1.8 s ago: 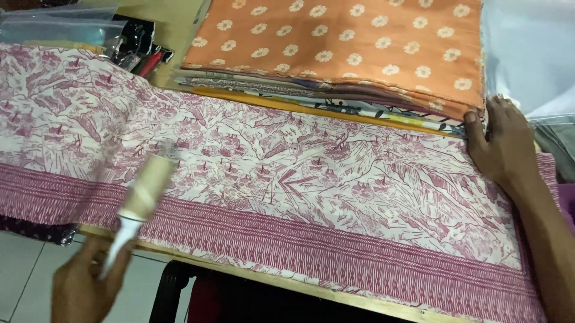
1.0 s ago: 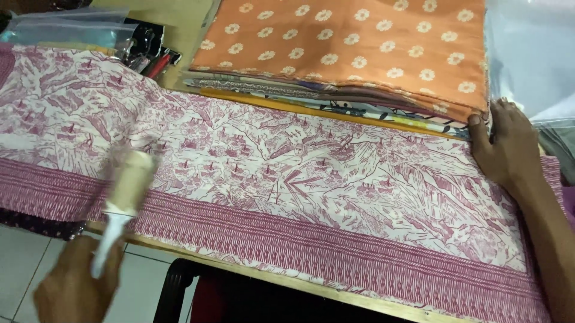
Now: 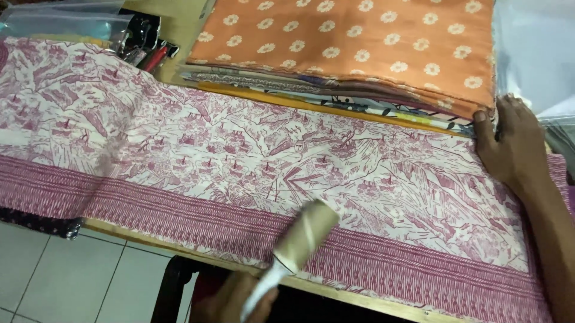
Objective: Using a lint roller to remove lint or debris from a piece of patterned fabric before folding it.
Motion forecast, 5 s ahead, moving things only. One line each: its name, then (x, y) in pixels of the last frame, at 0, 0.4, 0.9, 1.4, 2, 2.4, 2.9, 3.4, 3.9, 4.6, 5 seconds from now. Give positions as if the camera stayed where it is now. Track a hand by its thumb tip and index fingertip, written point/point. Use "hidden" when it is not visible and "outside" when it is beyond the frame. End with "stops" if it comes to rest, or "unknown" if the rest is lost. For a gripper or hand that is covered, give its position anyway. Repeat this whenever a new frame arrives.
lint roller with white handle: (293, 253) (119, 199) (243, 172) (373, 183) (396, 205) (371, 186) (379, 185) (485, 194) (375, 213) (388, 238) (574, 251)
left hand: (268, 294)/(258, 287) (128, 236)/(108, 250) (223, 204)/(239, 206) (350, 203)/(350, 197) (347, 180)/(358, 144) (339, 164)/(346, 135) (343, 180)/(353, 136) (342, 180)/(351, 131) (344, 189)/(351, 130) (339, 203)/(355, 150) (341, 206)/(358, 153)
right hand: (478, 114)/(495, 101) (477, 114)/(496, 98) (414, 162)/(430, 123) (353, 223)/(356, 192) (373, 250)/(393, 229) (354, 232)/(374, 217) (370, 231)/(383, 218) (470, 218)/(486, 231) (383, 256)/(396, 237) (387, 286)/(402, 264) (543, 279)/(565, 280)

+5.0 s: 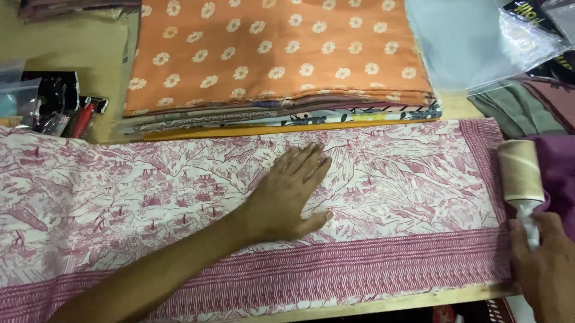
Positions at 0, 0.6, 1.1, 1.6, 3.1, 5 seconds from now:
lint roller with white handle: (524, 194) (517, 212) (477, 236) (414, 285) (547, 251) hidden
left hand: (333, 218)/(332, 161) (340, 238)/(339, 175) (343, 255)/(346, 187) (346, 264)/(350, 193) (347, 291)/(367, 225) (348, 291)/(354, 210)
right hand: (509, 225)/(524, 220) (512, 260)/(509, 229) (480, 279)/(492, 266) (431, 285)/(425, 285) (530, 281)/(550, 276) unknown

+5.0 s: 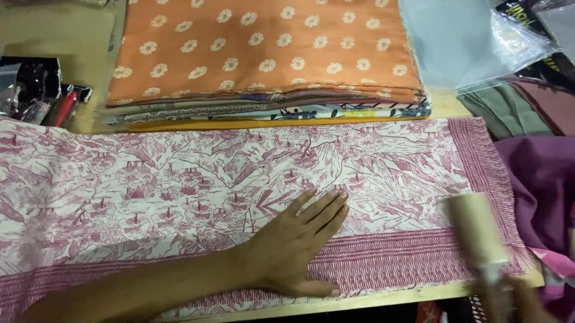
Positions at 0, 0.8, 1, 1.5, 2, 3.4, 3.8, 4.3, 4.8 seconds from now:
lint roller with white handle: hidden (523, 190) (420, 200) (508, 155) (447, 165) (487, 151) (352, 171) (431, 154) (481, 162)
left hand: (340, 291)/(348, 210) (315, 199)/(317, 154) (315, 193)/(311, 144) (310, 185)/(306, 138) (310, 186)/(306, 137) (310, 185)/(306, 137) stops

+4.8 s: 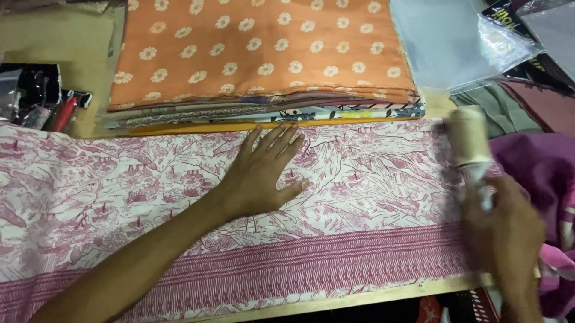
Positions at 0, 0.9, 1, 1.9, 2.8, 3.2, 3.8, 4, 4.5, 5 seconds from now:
lint roller with white handle: (473, 159) (385, 228) (409, 217) (516, 220) (386, 280) (509, 233) (521, 222) (398, 247) (492, 172) (483, 149)
left hand: (307, 185)/(304, 135) (330, 252)/(331, 181) (330, 252)/(332, 183) (331, 253)/(344, 197) (340, 282)/(349, 208) (339, 294)/(354, 216) (338, 287)/(352, 212) (325, 216)/(323, 165) (316, 197)/(310, 150) (311, 183)/(301, 135)
right hand: (466, 186)/(482, 187) (409, 263)/(423, 241) (416, 254)/(429, 242) (501, 252)/(521, 246) (415, 317)/(412, 302) (497, 269)/(516, 257) (505, 251)/(528, 244) (422, 286)/(431, 259) (481, 206)/(495, 198) (480, 174)/(486, 175)

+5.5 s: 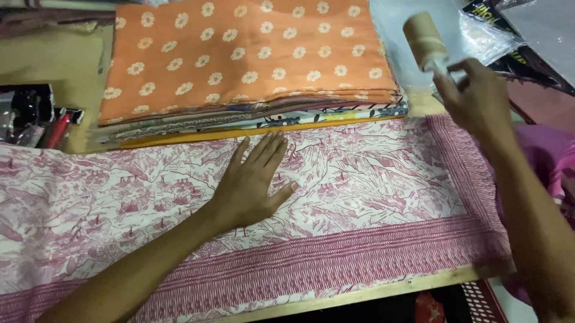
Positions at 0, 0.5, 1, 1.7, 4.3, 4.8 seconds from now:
lint roller with white handle: (432, 56) (419, 47) stops
pink and white patterned fabric: (223, 221) (223, 221) (223, 221) (228, 217) (200, 219) (181, 225)
left hand: (298, 186)/(287, 140) (298, 186)/(286, 141) (391, 165)/(391, 132) (463, 126)/(463, 129) (504, 28)/(506, 7) (498, 39)/(496, 27)
right hand: (436, 77)/(448, 75) (451, 115)/(453, 110) (451, 210)/(461, 184) (474, 194)/(512, 167) unknown

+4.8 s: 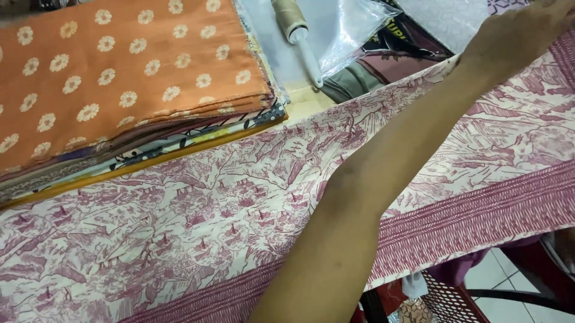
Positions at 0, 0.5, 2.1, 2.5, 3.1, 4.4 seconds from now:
pink and white patterned fabric: (238, 215) (216, 271) (216, 271) (216, 271) (216, 271) (250, 239)
left hand: (573, 19)/(571, 5) (469, 103)/(468, 82) (21, 244)/(4, 225) outside (140, 174)/(141, 138) (43, 197)/(56, 154)

